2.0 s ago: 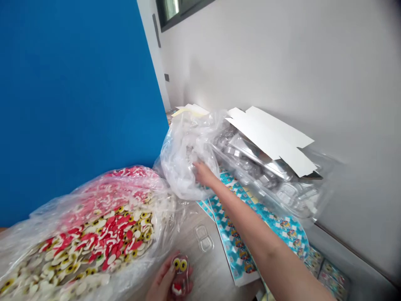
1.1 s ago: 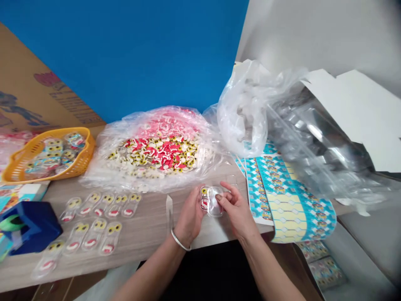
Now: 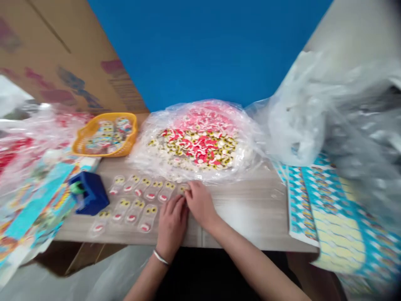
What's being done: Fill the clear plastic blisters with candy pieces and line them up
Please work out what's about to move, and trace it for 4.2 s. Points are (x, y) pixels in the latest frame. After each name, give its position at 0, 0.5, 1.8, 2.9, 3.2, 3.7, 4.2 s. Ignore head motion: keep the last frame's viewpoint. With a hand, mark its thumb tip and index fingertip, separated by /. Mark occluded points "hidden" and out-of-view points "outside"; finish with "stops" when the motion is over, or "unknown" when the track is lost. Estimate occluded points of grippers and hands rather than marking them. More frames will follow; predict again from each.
clear plastic blister tray: hidden hidden (211, 178) (214, 185) (211, 183) (216, 185) (239, 187)
yellow candy eyes: hidden hidden hidden (213, 172) (211, 172) (219, 174) (247, 178)
left hand: (185, 207)/(188, 199) (217, 209)/(216, 199) (211, 164)/(211, 162) (211, 167)/(215, 166) (209, 167)/(215, 167) (218, 168)/(222, 168) (258, 178)/(246, 173)
right hand: (186, 191)/(183, 188) (277, 196)/(276, 195) (220, 155)/(217, 160) (220, 171)/(217, 172) (219, 186)/(213, 176) (226, 186)/(219, 177) (306, 145)/(299, 141)

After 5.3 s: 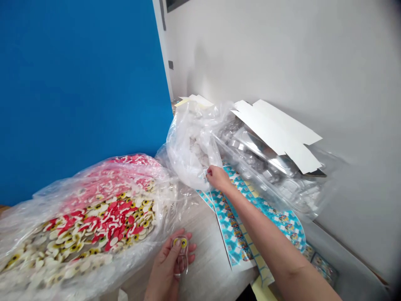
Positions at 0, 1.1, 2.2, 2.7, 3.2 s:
clear plastic blister tray: (180, 255) (136, 285) (138, 293) (157, 282) outside
clear plastic blister lid: (205, 176) (174, 230) hidden (190, 243) (153, 294)
yellow candy eyes: (180, 243) (133, 270) (140, 275) (157, 271) (146, 291)
red and white candy mouth: hidden hidden outside (159, 294) outside
left hand: (185, 239)/(182, 233) (126, 266)/(136, 251) (133, 266)/(149, 257) (151, 262)/(162, 255) (155, 288)/(156, 275)
right hand: (210, 174)/(208, 172) (173, 236)/(177, 235) (152, 290)/(149, 293) (195, 249)/(200, 245) outside

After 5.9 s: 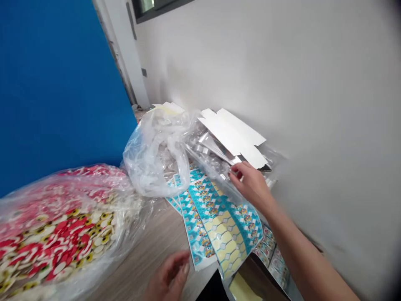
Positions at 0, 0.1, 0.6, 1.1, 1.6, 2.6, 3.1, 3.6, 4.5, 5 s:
clear plastic blister tray: (231, 173) (211, 199) (153, 256) (135, 266) (134, 274) (114, 283) outside (62, 298) (65, 295) outside
empty clear plastic blister: hidden hidden hidden (167, 246) (180, 234) stops
empty clear plastic blister: hidden hidden hidden hidden hidden (150, 264) (155, 252) (159, 241) stops
left hand: (184, 256)/(190, 248) (178, 246)/(187, 233) (157, 270)/(154, 236) (136, 277)/(138, 247) (134, 282)/(141, 250) (108, 300)/(117, 265) (54, 300)/(72, 284) (53, 287)/(72, 275) (64, 278)/(80, 269) (61, 284)/(76, 272)
right hand: (229, 176)/(228, 175) (215, 203)/(211, 201) (152, 261)/(155, 263) (150, 252)/(157, 247) (136, 272)/(140, 276) (139, 271)/(142, 275) (103, 248)/(101, 252) (101, 243)/(103, 243) (84, 270)/(72, 272) (76, 289)/(70, 289)

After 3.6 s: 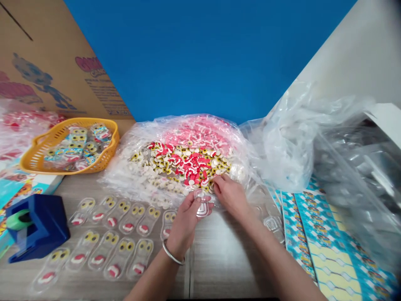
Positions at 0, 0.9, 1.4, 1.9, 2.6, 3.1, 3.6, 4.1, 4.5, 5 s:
clear plastic blister tray: (203, 205) (208, 206) (204, 208) (200, 205) (220, 218) (255, 226) (253, 223) (249, 230) (253, 230) (248, 236)
clear plastic blister lid: hidden hidden hidden hidden hidden hidden hidden (306, 172) (278, 229) (255, 235)
yellow candy eyes: hidden (206, 195) (205, 198) (200, 196) (221, 209) (255, 216) (254, 213) (250, 219) (253, 221) (248, 229)
red and white candy mouth: hidden hidden hidden (205, 177) (217, 225) (254, 235) (253, 233) (248, 241) hidden hidden
left hand: (204, 196)/(203, 193) (211, 195)/(212, 195) (207, 197)/(210, 195) (197, 193)/(199, 193) (222, 210)/(224, 206) (257, 216)/(254, 213) (255, 215)/(252, 212) (249, 219)/(250, 217) (275, 240)/(245, 209) (272, 256)/(245, 215)
right hand: (216, 184)/(214, 184) (221, 200)/(214, 195) (213, 207)/(208, 204) (210, 180)/(205, 181) (224, 235)/(217, 231) (294, 223)/(285, 217) (291, 160)/(282, 157) (312, 160)/(305, 165) (283, 222)/(285, 230) (262, 237)/(255, 237)

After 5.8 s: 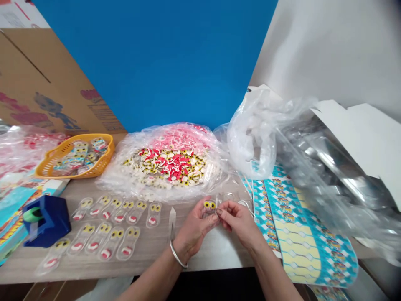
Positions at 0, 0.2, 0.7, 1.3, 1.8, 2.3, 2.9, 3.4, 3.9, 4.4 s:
clear plastic blister tray: (209, 211) (210, 212) (206, 215) (192, 217) (196, 221) (202, 220) (203, 223) (171, 245) (147, 248) (142, 246)
clear plastic blister lid: (216, 211) (217, 211) (216, 214) (209, 214) (203, 215) (203, 220) (203, 223) (171, 245) (147, 248) (142, 246)
yellow candy eyes: (209, 205) (210, 206) (206, 208) (192, 209) (197, 213) (203, 210) (204, 215) (171, 234) (148, 240) (144, 237)
red and white candy mouth: hidden hidden hidden (191, 229) (196, 229) (200, 230) hidden hidden hidden hidden
left hand: (219, 215)/(212, 198) (218, 215)/(212, 199) (216, 219)/(210, 202) (201, 217)/(198, 202) (205, 222)/(202, 206) (199, 210)/(206, 206) (209, 225)/(209, 213) (165, 251)/(161, 234) (146, 265)/(149, 253) (149, 261)/(147, 249)
right hand: (217, 209)/(219, 214) (217, 209)/(219, 214) (218, 212)/(219, 218) (230, 201)/(235, 205) (208, 209)/(211, 205) (208, 214)/(208, 212) (206, 218)/(208, 214) (173, 239)/(176, 230) (153, 246)/(151, 241) (160, 239)/(156, 240)

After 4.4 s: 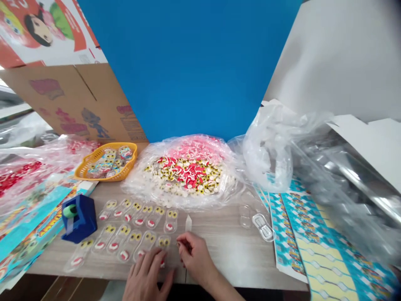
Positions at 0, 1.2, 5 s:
clear plastic blister tray: (162, 251) (159, 259) (159, 259)
clear plastic blister lid: (162, 251) (159, 259) (159, 259)
left hand: (168, 267)/(166, 254) (51, 177)/(48, 180) unknown

